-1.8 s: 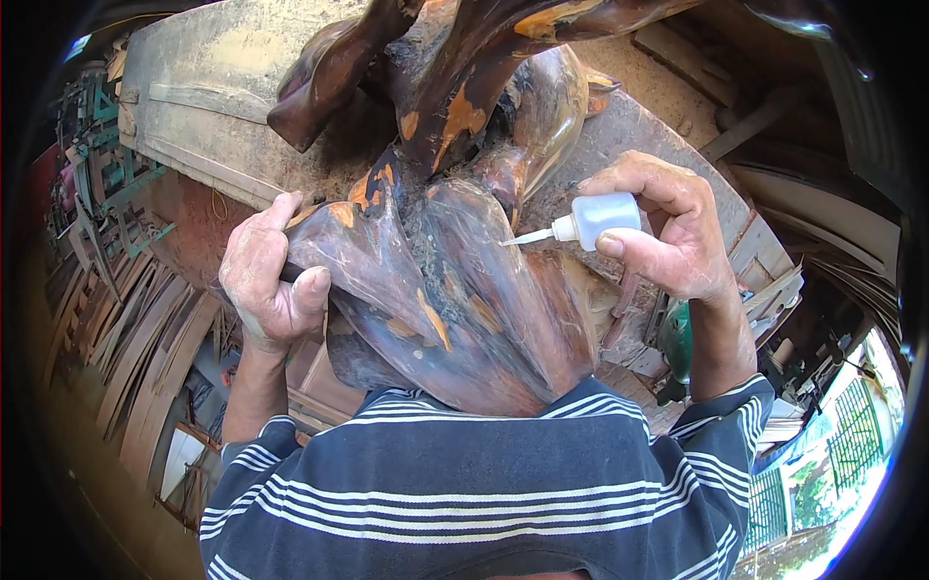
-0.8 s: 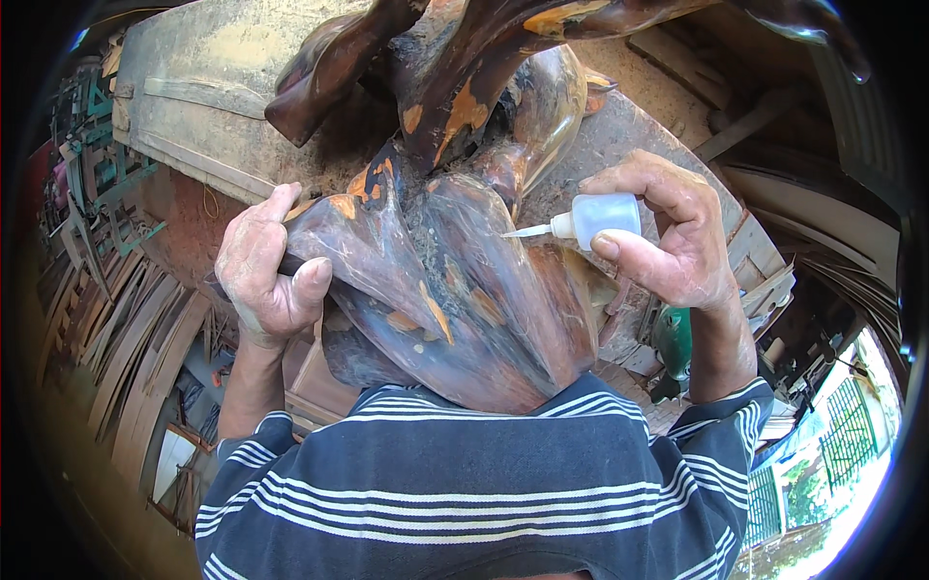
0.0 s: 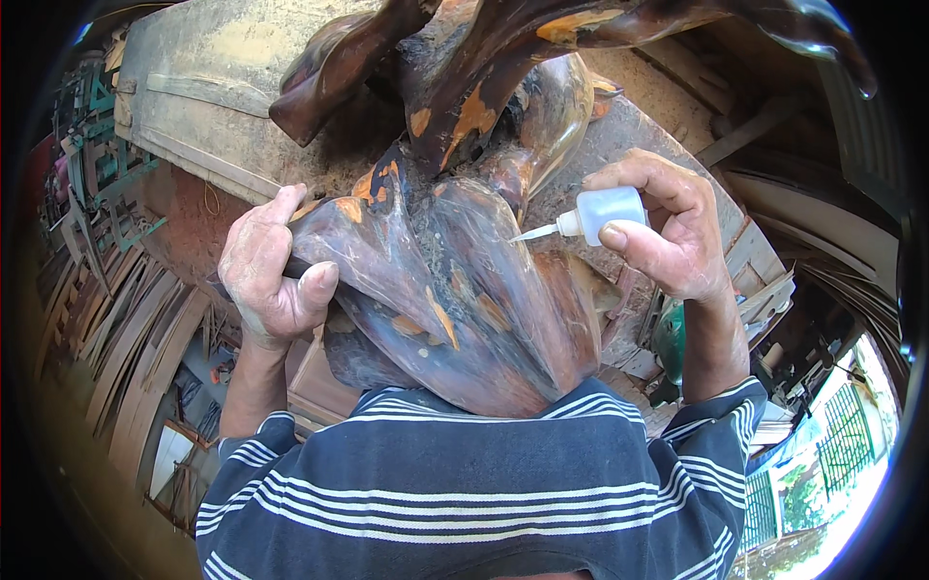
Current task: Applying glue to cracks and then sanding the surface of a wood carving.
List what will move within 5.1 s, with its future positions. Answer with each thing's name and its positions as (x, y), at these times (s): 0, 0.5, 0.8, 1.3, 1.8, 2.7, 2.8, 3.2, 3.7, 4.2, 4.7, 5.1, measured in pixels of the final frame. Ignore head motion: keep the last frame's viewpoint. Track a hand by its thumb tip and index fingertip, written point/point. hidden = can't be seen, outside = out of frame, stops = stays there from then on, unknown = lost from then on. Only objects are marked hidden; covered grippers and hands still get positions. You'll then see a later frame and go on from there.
small plastic glue bottle: (604, 216) (606, 219) (605, 227) (643, 218) (666, 432) (619, 523) (613, 521) (584, 545) (570, 484) (583, 461) (608, 247) (601, 239)
left hand: (343, 261)/(297, 204) (346, 264)/(297, 207) (343, 261)/(295, 209) (340, 255)/(293, 205) (680, 476)/(707, 416) (610, 526)/(579, 492) (602, 521)/(570, 489) (581, 548)/(549, 518) (568, 496)/(529, 476) (579, 499)/(601, 461) (274, 224)/(265, 214) (275, 228)/(269, 220)
right hand: (610, 243)/(591, 190) (611, 245)/(593, 190) (613, 256)/(596, 197) (645, 261)/(649, 189) (626, 435)/(675, 428) (662, 531)/(655, 543) (656, 529)/(647, 543) (626, 548)/(618, 567) (727, 494)/(727, 484) (564, 463)/(609, 432) (612, 285)/(609, 203) (599, 286)/(590, 211)

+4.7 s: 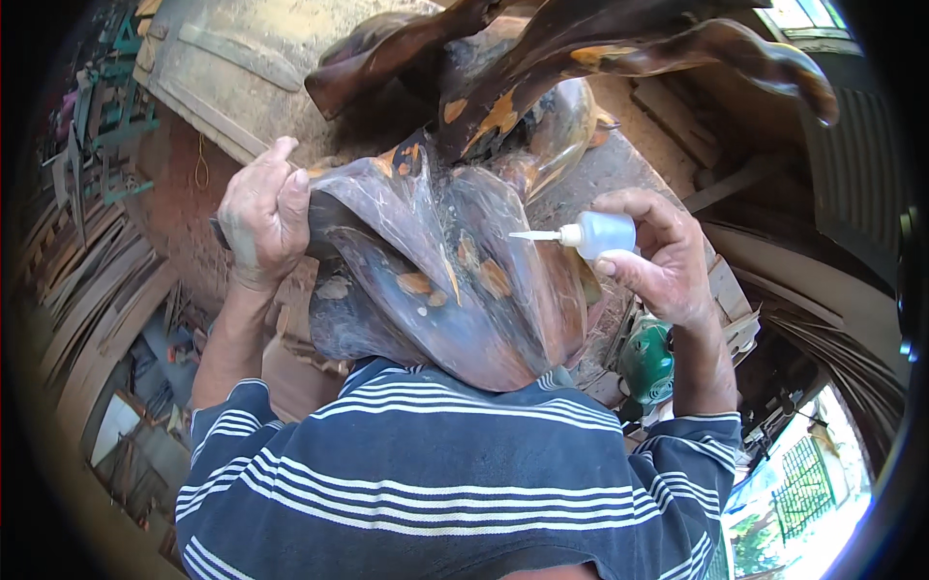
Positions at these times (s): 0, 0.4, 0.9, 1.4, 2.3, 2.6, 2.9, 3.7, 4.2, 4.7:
small plastic glue bottle: (599, 235) (594, 227) (586, 216) (595, 223) (600, 222) (599, 222) (581, 206) (557, 176) (565, 177) (548, 168)
left hand: (301, 171)/(290, 165) (303, 174)/(293, 170) (308, 175)/(296, 154) stops
right hand: (601, 266)/(603, 201) (590, 265)/(586, 204) (582, 255)/(581, 198) (591, 267)/(590, 205) (600, 250)/(595, 204) (597, 248)/(591, 204) (580, 233)/(574, 192) (553, 198)/(550, 166) (564, 205)/(556, 165) (544, 193)/(537, 158)

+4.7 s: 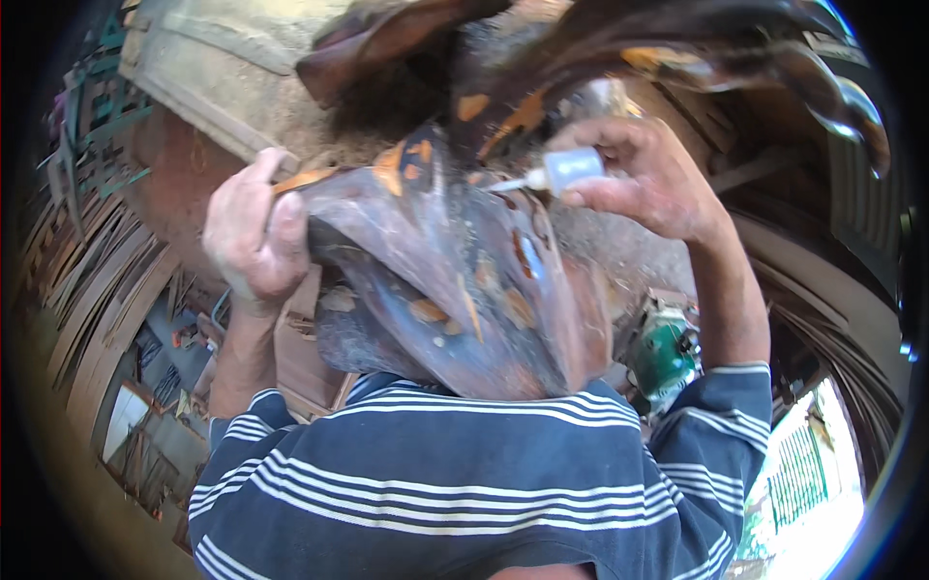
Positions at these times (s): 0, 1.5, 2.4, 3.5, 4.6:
small plastic glue bottle: (569, 171) (639, 384) (629, 368) (625, 373) (596, 279)
left hand: (288, 192)/(275, 157) (293, 170)/(278, 178) (294, 172)/(279, 166) (294, 172)/(278, 164) (274, 146)/(273, 126)
right hand: (565, 202)/(557, 157) (640, 341)/(659, 311) (642, 317)/(627, 301) (641, 315)/(622, 303) (603, 284)/(618, 283)

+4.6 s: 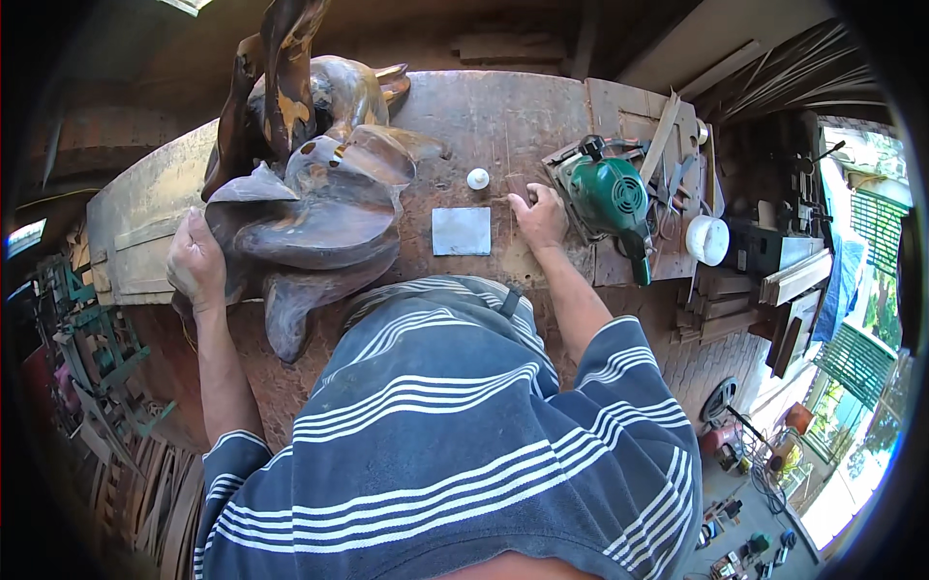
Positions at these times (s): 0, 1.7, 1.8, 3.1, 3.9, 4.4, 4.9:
folded reddish-brown sandpaper: hidden (454, 280) (459, 275) (440, 320) (474, 277) (471, 304) (372, 180)
left hand: (194, 209)/(197, 213) (377, 255)/(419, 274) (390, 263)/(429, 282) (447, 352)/(430, 331) (473, 326)/(460, 321) (448, 348)/(413, 344) (203, 257)/(180, 256)
right hand: (519, 196)/(533, 186) (468, 334)/(462, 245) (480, 312)/(475, 223) (467, 349)/(456, 329) (446, 266)/(467, 282) (475, 355)/(441, 305) (386, 193)/(353, 168)

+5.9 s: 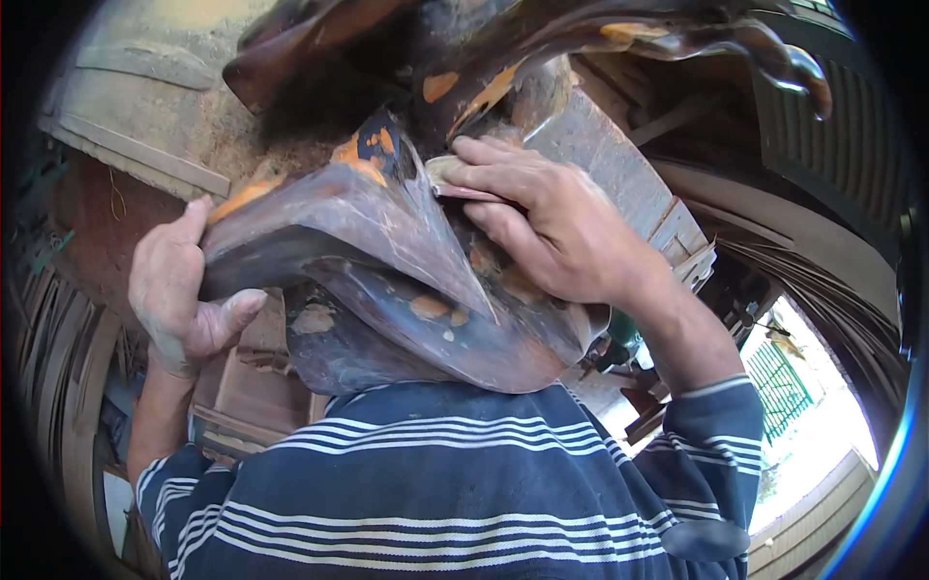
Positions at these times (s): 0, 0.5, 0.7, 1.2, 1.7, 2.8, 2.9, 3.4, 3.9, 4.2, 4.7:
folded reddish-brown sandpaper: (453, 177) (512, 207) (501, 166) (494, 232) (567, 319) hidden hidden hidden hidden hidden hidden
pale blue square sanding pad: (509, 274) (509, 274) (509, 274) (509, 274) (509, 274) (599, 329) (577, 325) (550, 271) (486, 221) (579, 294) (532, 288)
left hand: (269, 295)/(203, 217) (275, 296)/(206, 220) (269, 283)/(205, 214) (270, 268)/(207, 201) (217, 213)/(191, 173) (257, 248)/(205, 199) (262, 255)/(208, 209) (266, 271)/(211, 214) (268, 277)/(214, 218) (275, 276)/(218, 215) (265, 262)/(211, 206)
right hand: (485, 227)/(452, 180) (541, 258)/(512, 212) (517, 201)/(487, 168) (508, 265)/(482, 212) (557, 325)/(568, 314) (595, 336)/(598, 307) (563, 353)/(559, 310) (569, 305)/(518, 245) (504, 261)/(438, 214) (584, 367)/(537, 325) (520, 348)/(489, 292)

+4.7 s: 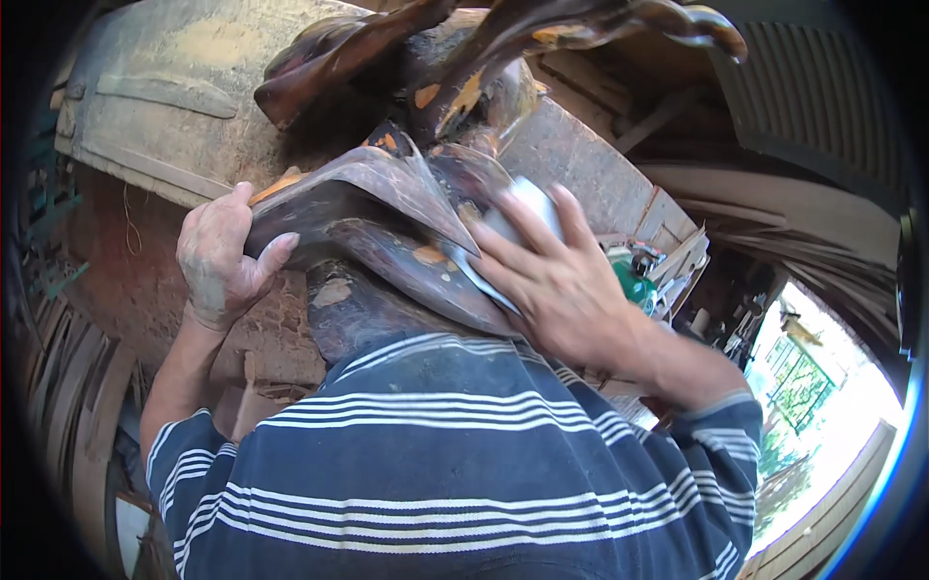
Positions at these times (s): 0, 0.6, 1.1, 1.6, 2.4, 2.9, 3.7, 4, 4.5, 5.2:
pale blue square sanding pad: (508, 239) (570, 261) (534, 211) (533, 203) (572, 298) (517, 268) (513, 246) (497, 285) (565, 236) (517, 262)
left hand: (292, 237)/(250, 192) (290, 232)/(254, 182) (283, 227)/(245, 176) (276, 222)/(247, 172) (319, 187)/(313, 157) (381, 182)/(372, 119) (363, 157)/(353, 109) (356, 144)/(355, 100) (359, 142)/(363, 104) (365, 142)/(373, 102)
right hand: (510, 303)/(476, 252) (555, 307)/(552, 248) (545, 248)/(530, 203) (549, 236)/(537, 192) (564, 315)/(563, 291) (522, 291)/(535, 262) (517, 262)/(538, 236) (501, 299)/(515, 276) (573, 252)/(587, 228) (552, 253)/(565, 255)

